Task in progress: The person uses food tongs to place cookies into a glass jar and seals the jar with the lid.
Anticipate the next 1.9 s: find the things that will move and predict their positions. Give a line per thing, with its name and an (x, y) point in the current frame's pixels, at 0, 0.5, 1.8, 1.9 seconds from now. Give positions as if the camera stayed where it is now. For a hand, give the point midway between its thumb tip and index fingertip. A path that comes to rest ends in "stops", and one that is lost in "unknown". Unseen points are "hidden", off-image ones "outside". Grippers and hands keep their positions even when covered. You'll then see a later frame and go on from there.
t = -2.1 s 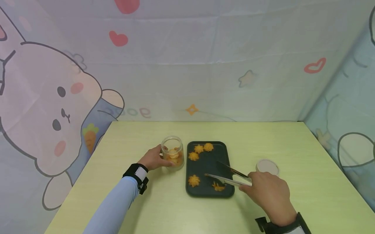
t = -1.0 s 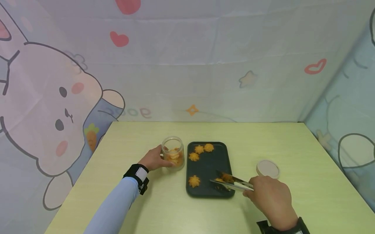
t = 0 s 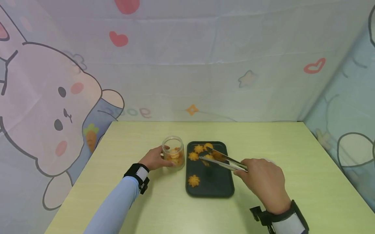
metal food tongs: (226, 161) (211, 143) (196, 141) (197, 142)
golden star-shaped cookie: (209, 159) (194, 140) hidden hidden
right hand: (240, 169) (226, 150) (210, 151) (212, 151)

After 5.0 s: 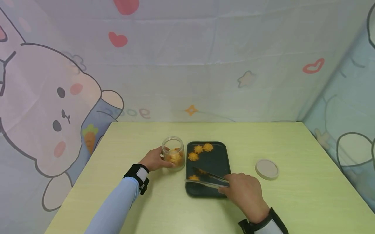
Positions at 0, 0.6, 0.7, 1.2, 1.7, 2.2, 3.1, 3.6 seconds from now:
metal food tongs: (212, 180) (212, 177) (213, 177) (218, 171) (219, 160) (211, 146) (187, 141) (201, 139)
golden star-shaped cookie: (194, 179) (196, 175) (197, 174) (200, 168) (200, 158) (193, 142) (173, 148) (173, 148)
right hand: (224, 181) (226, 180) (226, 180) (229, 176) (230, 165) (224, 154) (202, 150) (213, 147)

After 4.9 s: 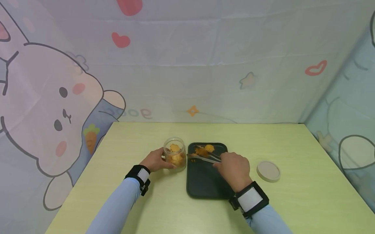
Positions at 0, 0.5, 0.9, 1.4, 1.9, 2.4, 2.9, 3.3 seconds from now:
metal food tongs: (210, 157) (209, 158) (210, 159) (216, 162) (221, 160) (223, 157) (219, 148) (209, 140)
golden star-shaped cookie: (194, 157) (194, 157) (196, 156) (201, 160) (205, 156) (206, 151) (203, 144) (192, 136)
right hand: (221, 163) (220, 164) (221, 165) (227, 169) (232, 167) (233, 163) (231, 155) (221, 150)

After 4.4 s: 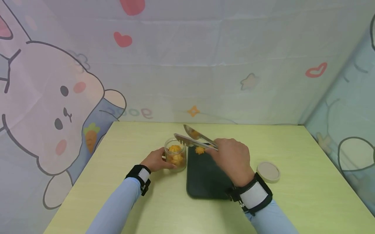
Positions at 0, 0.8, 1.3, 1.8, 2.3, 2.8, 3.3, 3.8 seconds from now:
metal food tongs: (201, 140) (223, 145) (223, 148) (222, 149) (225, 152) (228, 153) (220, 144) (207, 140)
golden star-shaped cookie: hidden (209, 150) (209, 150) (210, 148) (211, 150) (214, 150) (206, 138) (190, 134)
right hand: (215, 151) (233, 155) (233, 157) (232, 158) (235, 161) (238, 162) (232, 153) (220, 149)

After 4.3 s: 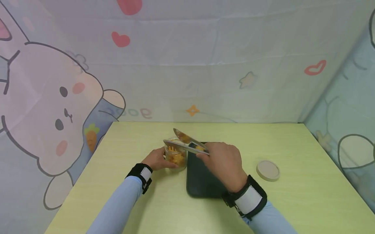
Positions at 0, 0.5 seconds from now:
metal food tongs: (190, 144) (202, 138)
right hand: (208, 154) (215, 149)

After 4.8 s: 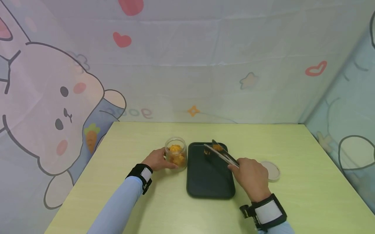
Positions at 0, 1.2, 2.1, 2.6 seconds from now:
metal food tongs: (225, 155) (192, 144) (217, 143) (223, 155)
golden star-shaped cookie: (211, 150) (177, 142) (176, 147) (176, 147)
right hand: (234, 164) (208, 156) (227, 154) (232, 165)

